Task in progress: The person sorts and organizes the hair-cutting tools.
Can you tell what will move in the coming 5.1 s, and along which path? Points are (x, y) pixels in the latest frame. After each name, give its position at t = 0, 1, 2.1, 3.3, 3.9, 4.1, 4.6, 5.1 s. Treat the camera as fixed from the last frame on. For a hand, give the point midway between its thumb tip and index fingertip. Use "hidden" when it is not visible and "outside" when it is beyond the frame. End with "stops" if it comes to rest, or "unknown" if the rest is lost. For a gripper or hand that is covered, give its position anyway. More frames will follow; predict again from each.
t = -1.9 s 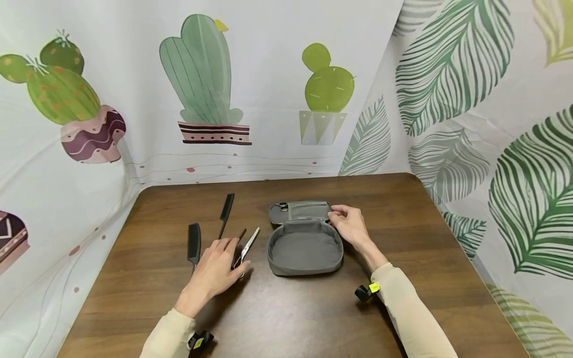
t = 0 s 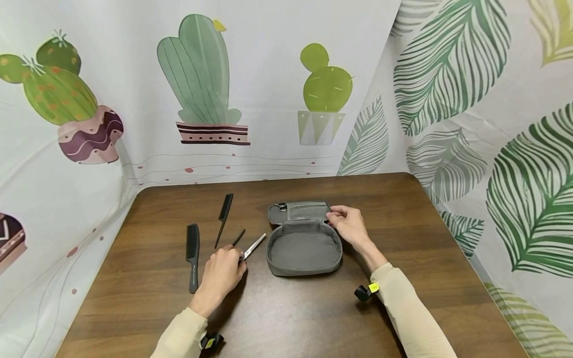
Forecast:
silver hair-cutting scissors: (249, 252) (247, 250) (284, 227) (287, 231) (287, 229) (286, 227) (288, 222) (289, 220)
left hand: (236, 262) (228, 263) (262, 231) (272, 233) (275, 229) (276, 224) stops
right hand: (321, 211) (322, 209) (296, 214) (289, 231) (292, 228) (293, 226) (299, 222) (301, 220)

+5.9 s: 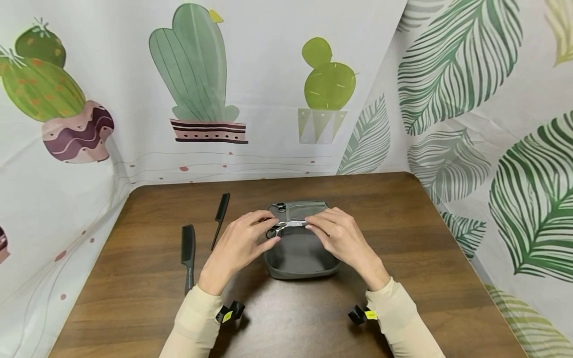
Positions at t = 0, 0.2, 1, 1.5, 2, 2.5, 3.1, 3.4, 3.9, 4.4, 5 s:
silver hair-cutting scissors: (289, 225) (288, 224) (279, 214) (272, 211) (269, 211) (267, 213) (266, 213) (263, 213) (257, 216) stops
left hand: (273, 230) (273, 229) (259, 221) (253, 219) (251, 219) (251, 220) (249, 219) (246, 220) (242, 222) stops
right hand: (299, 224) (299, 224) (318, 200) (327, 201) (323, 209) stops

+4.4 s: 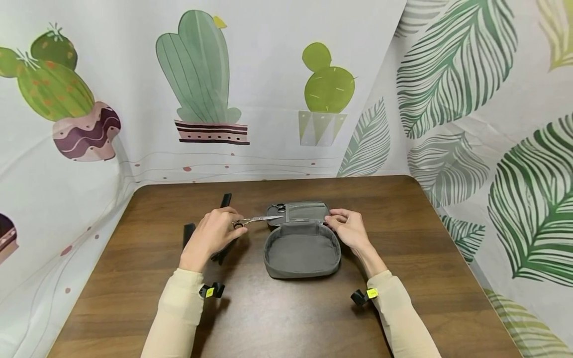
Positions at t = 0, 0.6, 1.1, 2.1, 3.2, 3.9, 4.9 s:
silver hair-cutting scissors: (255, 220) (254, 219) (262, 217) (275, 218) (285, 218) (291, 218) (294, 219)
left hand: (241, 224) (241, 222) (250, 221) (263, 218) (274, 216) (279, 215) (283, 214)

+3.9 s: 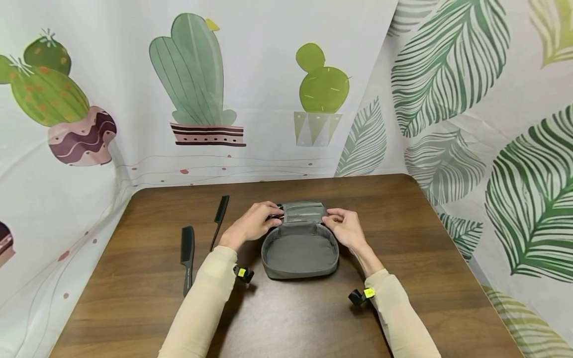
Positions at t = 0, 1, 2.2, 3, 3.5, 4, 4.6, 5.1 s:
left hand: (276, 216) (281, 215) (280, 210) (243, 206) (228, 236) (225, 248) (224, 251) (221, 253)

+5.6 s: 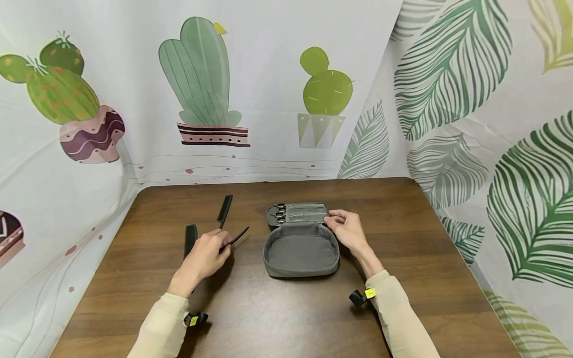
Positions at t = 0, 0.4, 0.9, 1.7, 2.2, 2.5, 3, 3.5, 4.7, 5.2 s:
long black hair clip: (236, 238) (248, 227) (264, 224) (288, 225) (292, 228) stops
left hand: (224, 244) (236, 233) (253, 228) (275, 227) (278, 230) (280, 230) (281, 230) (285, 226) (273, 224) (273, 227)
right hand: (319, 215) (320, 214) (322, 206) (294, 220) (290, 226) (292, 228) (294, 228) stops

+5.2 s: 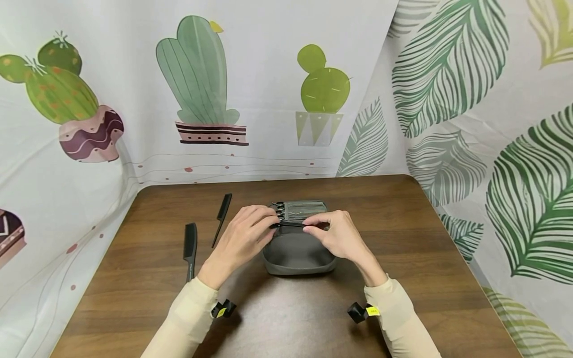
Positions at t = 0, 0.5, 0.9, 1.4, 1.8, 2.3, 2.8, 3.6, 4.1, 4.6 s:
long black hair clip: (294, 225) (293, 226) (292, 227) (289, 225) (287, 223) (287, 229) (292, 231) (297, 235) stops
left hand: (271, 225) (271, 228) (271, 229) (266, 230) (263, 231) (265, 236) (271, 237) (278, 238) (282, 237) (283, 235)
right hand: (297, 227) (297, 228) (296, 228) (305, 212) (319, 212) (328, 226) (326, 237) stops

